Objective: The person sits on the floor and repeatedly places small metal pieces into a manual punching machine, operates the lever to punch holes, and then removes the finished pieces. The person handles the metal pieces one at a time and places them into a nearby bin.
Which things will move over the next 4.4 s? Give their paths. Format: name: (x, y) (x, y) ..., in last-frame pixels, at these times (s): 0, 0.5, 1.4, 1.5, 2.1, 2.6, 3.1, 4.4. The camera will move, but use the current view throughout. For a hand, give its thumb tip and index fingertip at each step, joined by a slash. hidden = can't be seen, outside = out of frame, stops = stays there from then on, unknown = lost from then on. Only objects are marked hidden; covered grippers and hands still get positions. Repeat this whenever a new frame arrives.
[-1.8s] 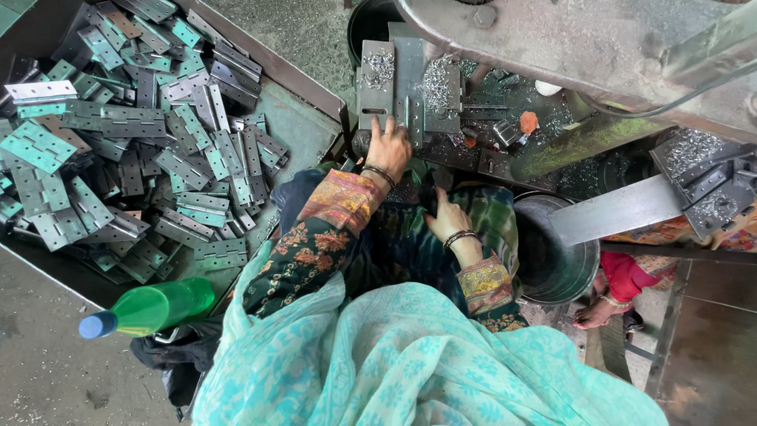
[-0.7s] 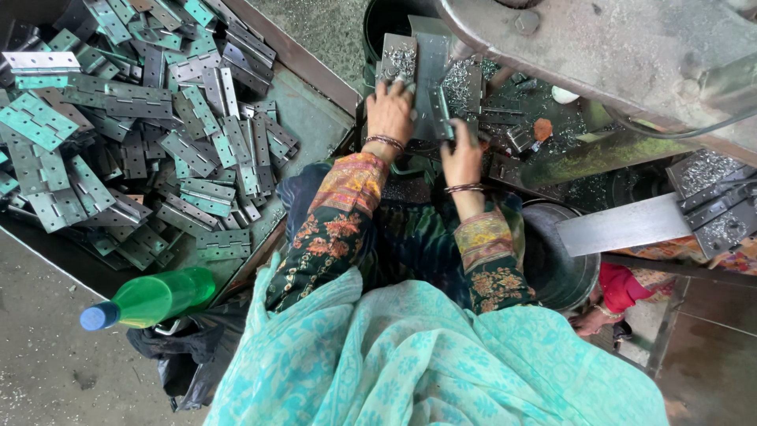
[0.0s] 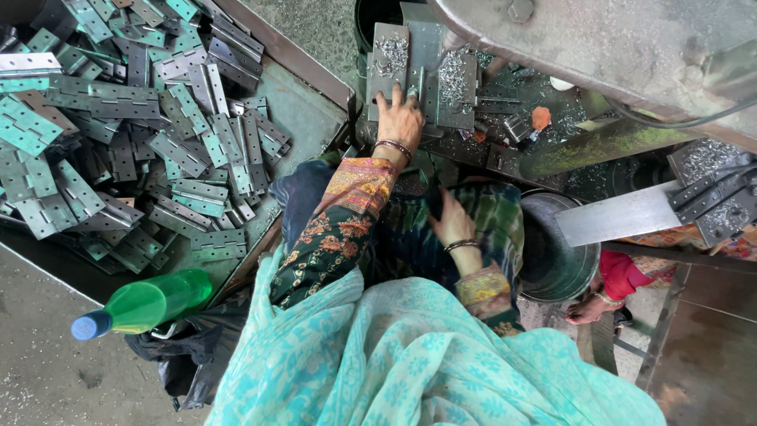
steel hinge: (421, 88) (419, 80) (422, 70) (421, 70) (419, 73) (421, 62) (422, 63) (416, 54)
left hand: (416, 119)/(413, 111) (412, 115)/(412, 107) (418, 106)/(414, 98) (418, 108)/(414, 100) (417, 111)/(412, 109) (418, 97)/(413, 93) (414, 110)/(409, 103) (415, 103)/(409, 99)

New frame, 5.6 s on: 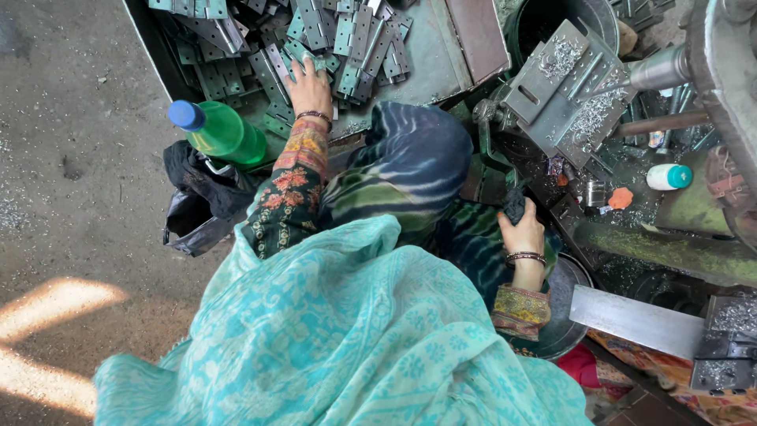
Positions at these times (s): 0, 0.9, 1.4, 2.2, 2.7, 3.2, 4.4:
machine lever with black grip: (513, 206) (518, 197) (521, 194) (501, 208) (505, 205) (508, 201) (490, 207)
steel hinge: (303, 62) (543, 23) (554, 101) (574, 87) (571, 84) (580, 74) (584, 65)
left hand: (322, 85)/(321, 72) (517, 54)/(544, 38) (530, 139)/(553, 127) (547, 126)/(552, 112) (542, 125)/(551, 110) (543, 114)/(555, 101) (552, 103)/(552, 94)
right hand: (500, 213)/(527, 196) (501, 208)/(529, 189) (502, 208)/(533, 185) (484, 215)/(513, 199) (490, 215)/(518, 197) (489, 216)/(519, 197) (473, 213)/(501, 199)

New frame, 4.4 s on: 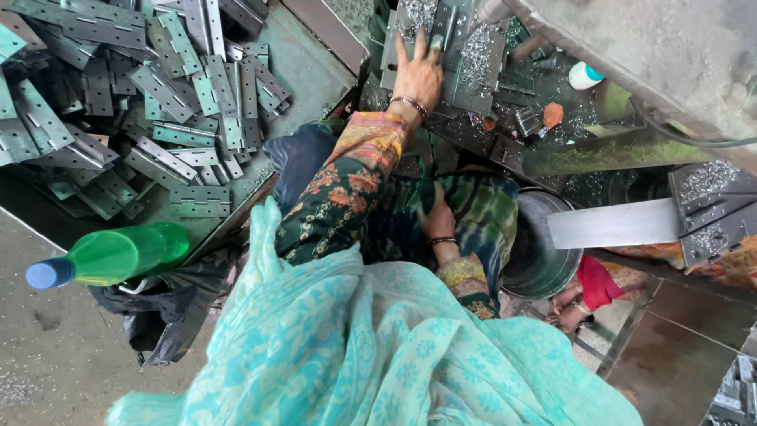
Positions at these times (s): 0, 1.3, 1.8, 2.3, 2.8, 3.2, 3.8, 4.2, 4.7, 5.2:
machine lever with black grip: (426, 195) (447, 175) (447, 171) (446, 162) (454, 160) (457, 166) (457, 166) (453, 169) (448, 181) (453, 169)
steel hinge: (450, 30) (449, 42) (445, 45) (434, 89) (438, 100) (480, 87) (440, 80) stops
left hand: (437, 76)/(435, 66) (429, 93)/(429, 83) (439, 74)/(436, 55) (420, 127)/(415, 117) (425, 99)/(431, 86) (452, 87)/(449, 78) (431, 111)/(434, 92) (439, 102)/(435, 95) (443, 95)/(436, 89) (441, 113)/(433, 95)
right hand: (415, 205)/(435, 181) (436, 195)/(457, 166) (436, 193)/(456, 162) (441, 184)/(457, 155) (441, 165)/(461, 148) (490, 107)/(499, 95) (447, 131)/(444, 102) (443, 193)/(466, 156) (440, 204)/(466, 170) (442, 191)/(466, 169)

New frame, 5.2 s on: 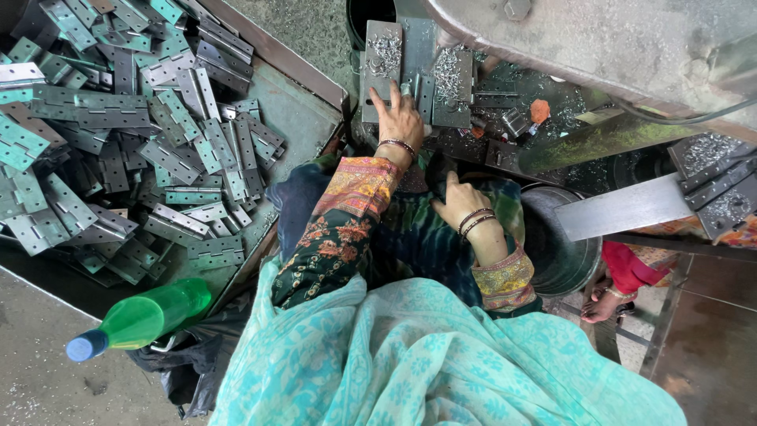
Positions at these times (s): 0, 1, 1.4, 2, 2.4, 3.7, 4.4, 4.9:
machine lever with black grip: (438, 180) (429, 208) (434, 192) (438, 195) (427, 207) (429, 197) (430, 195) (428, 191)
steel hinge: (418, 97) (413, 84) (415, 74) (416, 64) (413, 58) (406, 43) stops
steel hinge: hidden hidden hidden hidden hidden hidden (220, 142) (258, 130)
left hand: (418, 127)/(408, 112) (414, 112)/(408, 105) (411, 99)/(409, 92) (414, 99)/(408, 89) (410, 103)/(407, 94) (281, 161)/(275, 154) (253, 162)/(238, 149) (248, 130)/(240, 130)
right hand: (433, 203)/(453, 176) (423, 224)/(440, 193) (433, 217)/(448, 183) (436, 218)/(451, 185) (420, 220)/(436, 194) (423, 211)/(438, 178) stops

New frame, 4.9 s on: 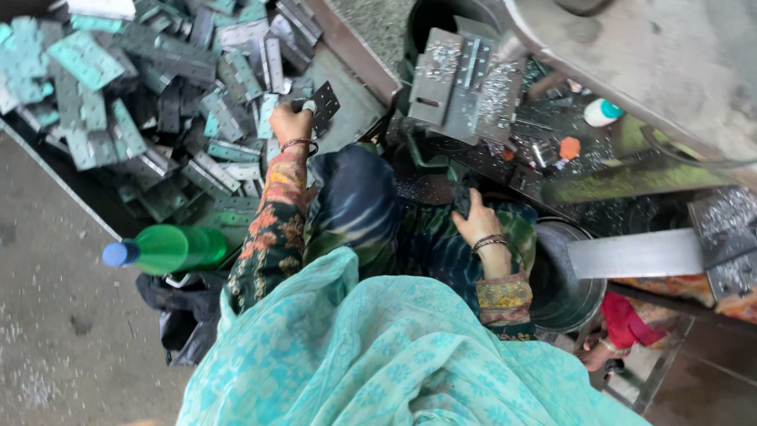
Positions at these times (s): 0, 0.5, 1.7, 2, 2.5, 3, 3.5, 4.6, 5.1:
machine lever with black grip: (461, 199) (467, 192) (460, 193) (453, 211) (450, 214) (460, 199) (453, 218) (465, 180) (465, 180)
steel hinge: (317, 106) (463, 105) (469, 78) (474, 81) (473, 71) (474, 65) (480, 64) (479, 119) (470, 117)
left hand: (308, 103)/(301, 102) (458, 145)/(459, 135) (455, 109)/(455, 104) (456, 110)/(462, 96) (461, 96)/(457, 92) (462, 104)/(459, 93) (465, 103)/(467, 89) (458, 115)/(459, 105) (449, 119)/(453, 99)
right hand: (454, 213)/(475, 186) (457, 213)/(478, 184) (455, 217)/(475, 188) (440, 223)/(461, 200) (442, 227)/(464, 200) (454, 221)/(472, 195) (442, 226)/(467, 203) (485, 154)/(500, 137) (465, 151)/(469, 129)

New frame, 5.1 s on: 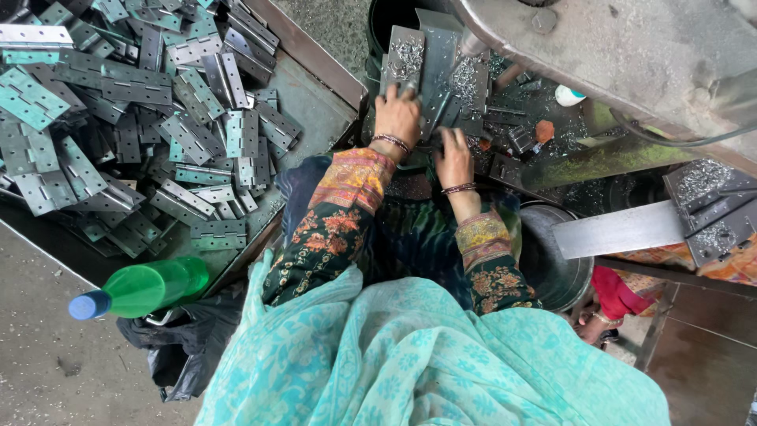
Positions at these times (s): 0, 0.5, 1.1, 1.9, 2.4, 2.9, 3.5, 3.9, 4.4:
machine lever with black grip: (441, 182) (441, 182) (437, 204) (432, 215) (432, 216) (441, 202) (434, 209) (431, 211) (425, 205)
steel hinge: (440, 115) (429, 106) (430, 89) (435, 78) (439, 62) (438, 55) (425, 58) stops
steel hinge: (241, 134) (241, 134) (241, 134) (241, 134) (241, 134) (241, 134) (241, 134) (232, 132) (225, 123)
left hand: (418, 118)/(420, 97) (426, 134)/(421, 126) (425, 118)/(421, 116) (429, 109)/(426, 101) (432, 96)/(427, 94) (431, 103)/(427, 96) (411, 98)/(406, 76) (252, 153)/(241, 145) (229, 131)/(198, 122)
right hand: (439, 150)/(440, 127) (437, 172)/(443, 144) (429, 219)/(449, 189) (421, 223)/(441, 198) (425, 225)/(445, 199) (436, 223)/(453, 193) (429, 221)/(445, 192) (425, 223)/(442, 192) (418, 221)/(436, 191)

